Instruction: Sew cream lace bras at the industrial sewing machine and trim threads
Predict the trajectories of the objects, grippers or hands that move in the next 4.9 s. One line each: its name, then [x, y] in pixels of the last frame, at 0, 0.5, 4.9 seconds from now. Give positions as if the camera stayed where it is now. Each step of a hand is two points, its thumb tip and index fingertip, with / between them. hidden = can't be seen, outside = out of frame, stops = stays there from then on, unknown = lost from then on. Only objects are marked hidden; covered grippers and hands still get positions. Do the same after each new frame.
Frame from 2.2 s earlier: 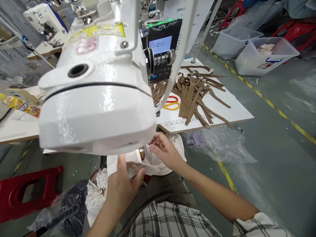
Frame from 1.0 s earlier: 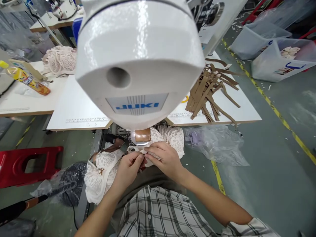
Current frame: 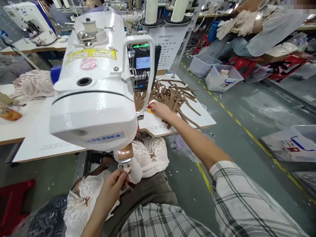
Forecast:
red and yellow scissors: [150, 109] [151, 183] [157, 111]
cream lace bra: [137, 161] [132, 170] [130, 164]
left hand: [128, 172]/[127, 182] [124, 170]/[126, 176] [129, 171]/[124, 154]
right hand: [152, 110]/[150, 106] [162, 181]/[156, 171] unknown

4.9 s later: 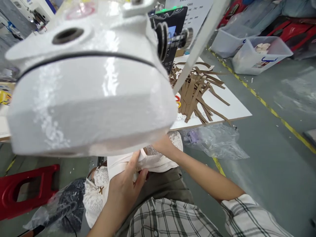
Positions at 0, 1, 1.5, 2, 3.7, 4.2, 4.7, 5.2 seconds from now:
cream lace bra: [143, 161] [133, 161] [134, 160] [150, 169] [169, 151] [165, 152] [162, 153] [162, 153]
cream lace bra: [98, 192] [98, 192] [98, 192] [98, 192] [98, 192] [98, 192] [103, 199] outside
left hand: [142, 169]/[136, 150] [143, 164]/[131, 150] [144, 162]/[126, 147] [167, 210]/[155, 179] [140, 166]/[144, 155] [119, 184]/[115, 175] [93, 211]/[93, 223] [128, 230]/[125, 216]

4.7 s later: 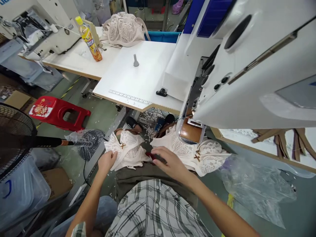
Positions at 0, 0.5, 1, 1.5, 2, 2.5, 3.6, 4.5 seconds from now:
cream lace bra: [126, 150] [163, 196] [239, 229] [180, 170] [215, 195] [192, 163] [189, 166] [195, 164]
left hand: [114, 153]/[111, 160] [157, 181]/[154, 171] [229, 206]/[226, 206] [170, 159]/[168, 164] [201, 211]/[220, 214] [160, 138]/[157, 138] [196, 161]/[196, 162] [197, 158]/[197, 160]
right hand: [156, 159]/[153, 153] [169, 203]/[180, 204] [265, 216]/[211, 184] [292, 173]/[276, 175] unknown

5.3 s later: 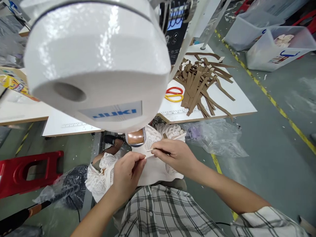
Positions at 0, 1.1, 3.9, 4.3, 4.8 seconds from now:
cream lace bra: [156, 165] [151, 164] [152, 149] [150, 154] [127, 181]
left hand: [143, 159]/[146, 160] [141, 153]/[142, 156] [127, 145]/[131, 137] [132, 149]/[133, 147] [113, 166]/[108, 179]
right hand: [153, 151]/[153, 157] [147, 150]/[150, 154] [141, 128]/[134, 121] [150, 142]/[154, 149] [118, 156]/[115, 152]

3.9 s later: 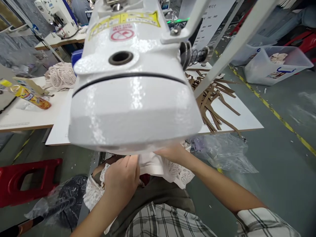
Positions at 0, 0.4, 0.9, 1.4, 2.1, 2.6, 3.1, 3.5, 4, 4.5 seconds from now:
red and yellow scissors: [186, 118] [186, 118] [186, 118] [186, 118] [186, 118] [181, 129] [149, 200] [155, 200] [143, 199] [170, 167]
cream lace bra: [160, 168] [158, 172] [134, 203] [150, 188] [159, 186] [155, 190] [149, 190] [149, 190] [149, 190] [153, 188]
left hand: [134, 161]/[138, 152] [139, 166]/[139, 163] [119, 184]/[113, 199] [130, 169]/[135, 172] [139, 167]/[139, 172] [136, 170]/[140, 178] [138, 171]/[142, 177] [134, 169]/[135, 178] [134, 169]/[136, 178] [129, 168]/[132, 165]
right hand: [149, 144]/[142, 136] [158, 159]/[161, 166] [124, 173]/[120, 167] [137, 179]/[136, 178] [149, 164]/[144, 162] [180, 124]/[179, 118] [163, 191]/[159, 178] [168, 192]/[162, 179] [158, 189]/[153, 177] [176, 161]/[173, 151]

